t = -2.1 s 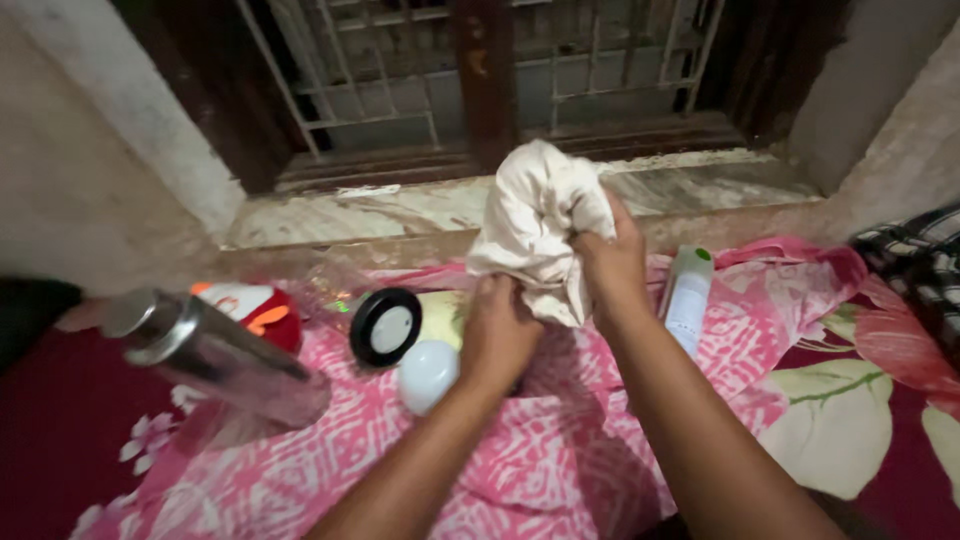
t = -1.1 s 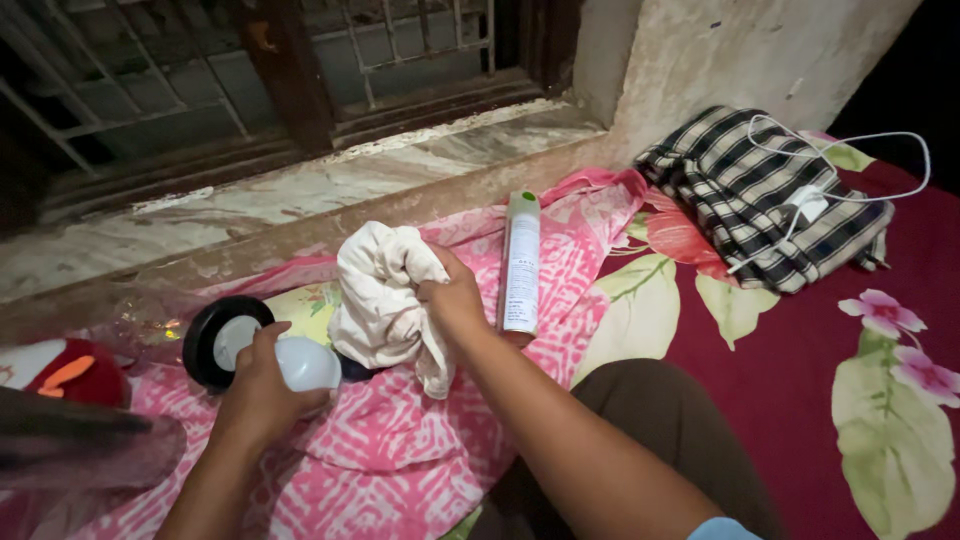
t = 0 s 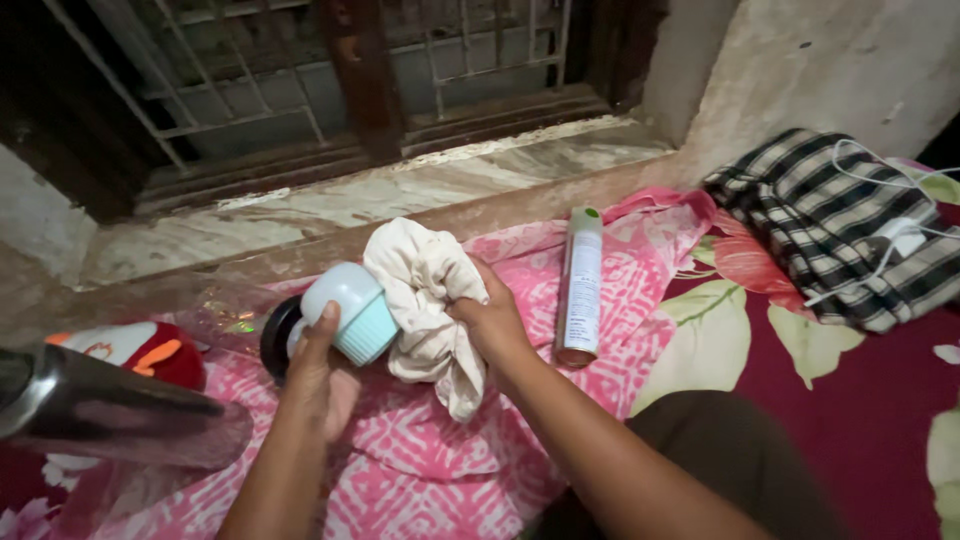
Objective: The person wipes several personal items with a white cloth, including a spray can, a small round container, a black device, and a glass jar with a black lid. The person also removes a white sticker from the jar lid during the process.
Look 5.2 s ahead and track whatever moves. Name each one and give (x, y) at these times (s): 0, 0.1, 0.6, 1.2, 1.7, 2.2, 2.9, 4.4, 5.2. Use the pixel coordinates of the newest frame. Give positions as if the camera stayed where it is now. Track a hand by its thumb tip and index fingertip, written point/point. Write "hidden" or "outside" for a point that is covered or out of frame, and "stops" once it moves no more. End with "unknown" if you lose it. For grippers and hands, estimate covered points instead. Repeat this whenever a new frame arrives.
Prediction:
white cloth: (427, 307) (426, 308) (394, 278) (405, 262) (393, 245) (394, 258) (411, 253) (397, 291) (366, 392)
white and mint round container: (351, 312) (351, 311) (344, 318) (367, 308) (343, 291) (355, 299) (387, 308) (330, 269) (307, 268)
left hand: (332, 301)/(345, 282) (332, 311)/(344, 288) (347, 311)/(343, 291) (370, 309)/(351, 279) (321, 290)/(320, 279) (316, 290)/(339, 269) (355, 314)/(366, 276) (276, 283)/(323, 259) (323, 282)/(268, 257)
right hand: (452, 312)/(447, 257) (448, 311)/(443, 258) (438, 303)/(428, 244) (415, 277)/(427, 226) (409, 270)/(423, 212) (411, 267)/(416, 214) (423, 253)/(419, 205) (401, 272)/(402, 242) (372, 377)/(354, 335)

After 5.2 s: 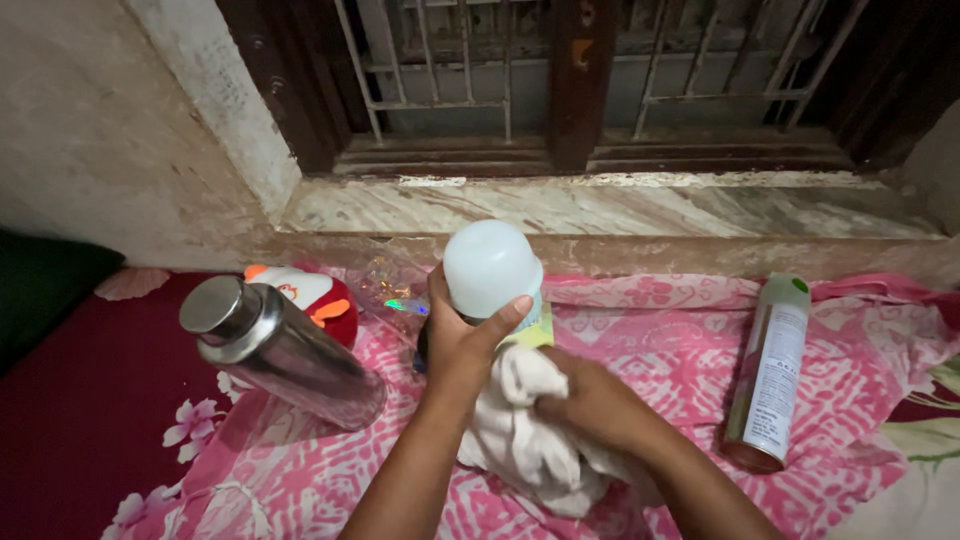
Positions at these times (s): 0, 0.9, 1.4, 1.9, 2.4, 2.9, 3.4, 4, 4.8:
white cloth: (528, 428) (610, 453) (610, 453) (610, 453) (610, 453) (610, 453) (610, 453) (610, 453) (472, 473)
white and mint round container: (494, 274) (652, 275) (829, 320) (830, 342) (818, 354) (834, 361) (859, 358) stops
left hand: (523, 303)/(468, 257) (731, 325)/(659, 255) (942, 352)/(867, 296) (926, 354)/(888, 322) (894, 371)/(877, 335) (890, 354)/(846, 302) (658, 305)/(631, 259) (448, 336)/(438, 298) (486, 380)/(478, 356)
right hand: (533, 410)/(518, 355) (728, 339)/(742, 254) (912, 387)/(930, 304) (884, 381)/(932, 338) (854, 387)/(921, 356) (881, 392)/(959, 356) (839, 347)/(888, 278) (506, 425)/(502, 361) (471, 509)/(473, 419)

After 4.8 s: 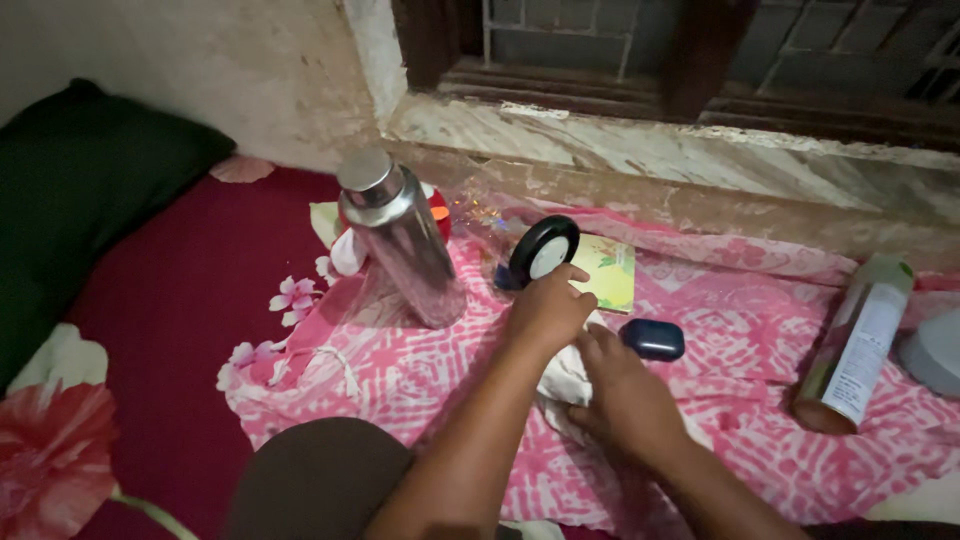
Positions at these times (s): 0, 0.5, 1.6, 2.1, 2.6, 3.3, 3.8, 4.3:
white cloth: (567, 378) (777, 276) (703, 256) (675, 236) (641, 242) (620, 285) (619, 333) (619, 333)
dark blue earbud case: (651, 339) (651, 339) (613, 253) (605, 256) (608, 231) (612, 190) (706, 249) (881, 324)
left hand: (590, 299)/(582, 278) (643, 318)/(631, 289) (639, 270)/(608, 245) (631, 267)/(607, 243) (589, 232)/(628, 234) (621, 209)/(611, 199) (727, 281)/(697, 230) (918, 362)/(901, 296)
right hand: (567, 406)/(578, 329) (810, 266)/(832, 218) (736, 293)/(726, 227) (705, 292)/(701, 224) (675, 294)/(670, 233) (620, 321)/(629, 254) (785, 238)/(746, 241) outside/(945, 317)

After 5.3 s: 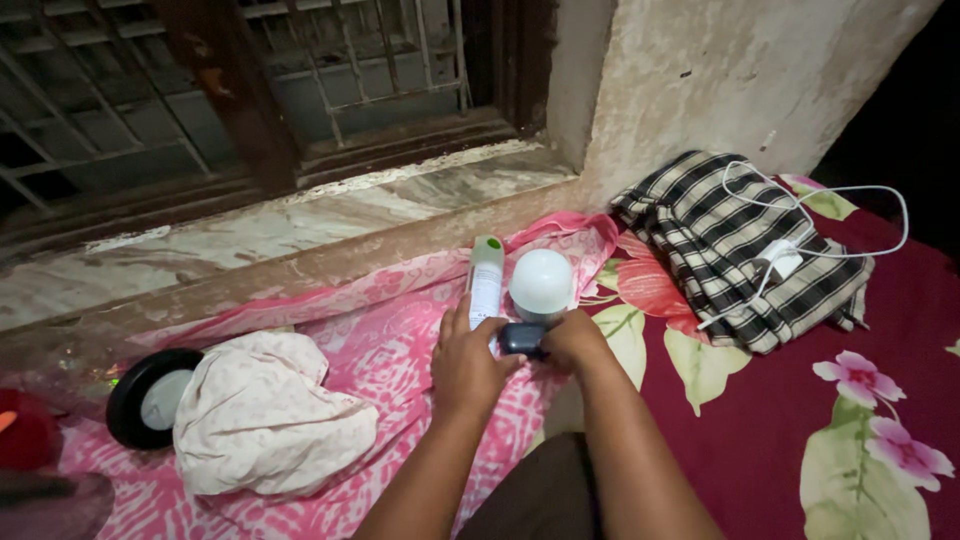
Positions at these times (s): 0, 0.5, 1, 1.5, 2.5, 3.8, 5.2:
white cloth: (267, 415) (267, 415) (267, 415) (267, 415) (267, 415) (208, 355) (184, 335)
glass dome jar with black base: (113, 382) (113, 382) (113, 382) (113, 382) (100, 399) (194, 338) (169, 337)
left hand: (521, 365)/(505, 320) (504, 358)/(474, 303) (288, 400)/(244, 353) (48, 436)/(22, 410) (76, 401)/(110, 395) (199, 396)/(158, 379) (99, 387)/(108, 343)
right hand: (548, 347)/(544, 342) (548, 342)/(548, 339) (427, 351)/(450, 327) (60, 447)/(69, 396) (149, 472)/(141, 418) (209, 365)/(213, 293) (196, 345)/(200, 287)

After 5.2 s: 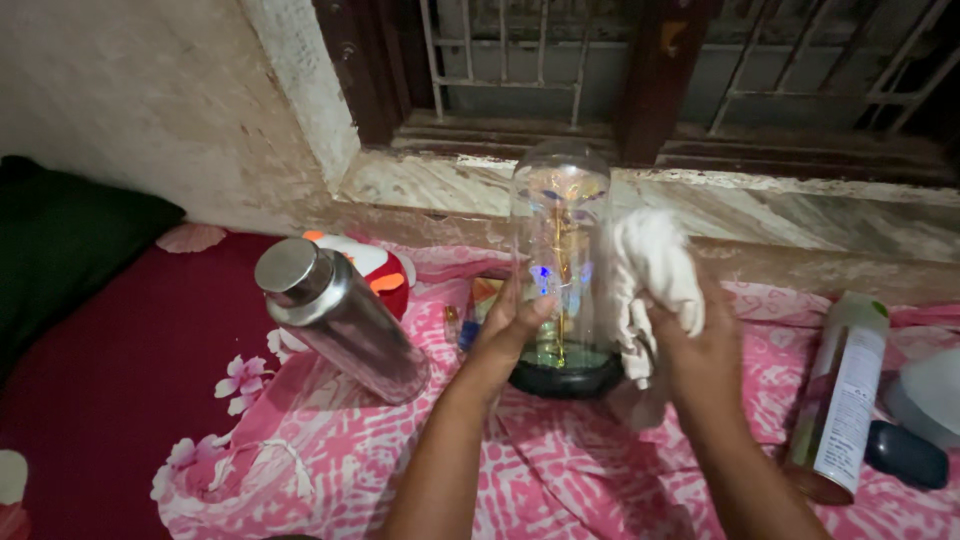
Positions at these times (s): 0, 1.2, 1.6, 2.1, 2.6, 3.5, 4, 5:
white cloth: (653, 293) (648, 318) (632, 328) (597, 380) stops
glass dome jar with black base: (564, 273) (557, 301) (556, 305) (559, 310) (561, 308) (563, 311) (551, 301) (535, 252)
left hand: (546, 302)/(523, 258) (490, 268)/(564, 268) (497, 271)/(567, 274) (495, 271)/(575, 273) (497, 268)/(579, 271) (497, 268)/(582, 274) (497, 276)/(570, 283) (525, 286)/(476, 242)
right hand: (648, 305)/(673, 250) (669, 302)/(690, 275) (658, 304)/(679, 261) (599, 320)/(613, 269) (596, 314)/(615, 270) (599, 314)/(617, 275) (603, 328)/(618, 282) (615, 330)/(614, 293)

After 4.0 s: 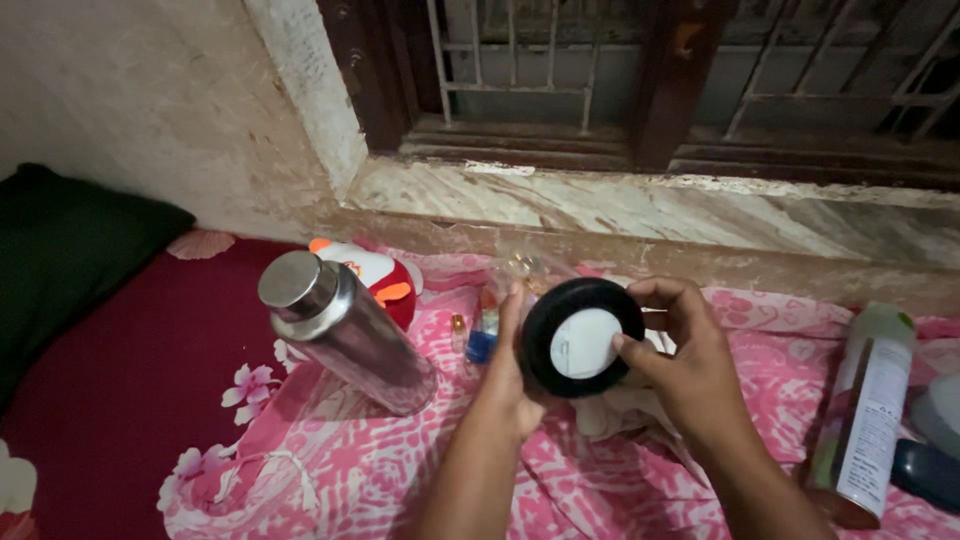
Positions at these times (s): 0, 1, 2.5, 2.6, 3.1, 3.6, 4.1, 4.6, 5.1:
glass dome jar with black base: (564, 315) (548, 265) (577, 314) (579, 315) (580, 319) (581, 321) (580, 321) stops
small white battery cover: (582, 345) hidden (584, 327) (585, 327) (605, 335) (604, 326) (607, 322) (583, 332) (690, 291)
left hand: (508, 287)/(583, 295) (538, 300)/(486, 251) (510, 293)/(582, 283) (510, 297)/(587, 289) (523, 302)/(594, 304) (517, 305)/(597, 301) (519, 297)/(583, 285) (509, 303)/(578, 300) (518, 295)/(573, 285)
right hand: (618, 344)/(634, 296) (631, 346)/(629, 307) (611, 331)/(634, 282) (602, 339)/(637, 273) (584, 354)/(647, 261) (618, 346)/(632, 289) (638, 316)/(648, 316) (574, 367)/(587, 330) (716, 304)/(727, 250)

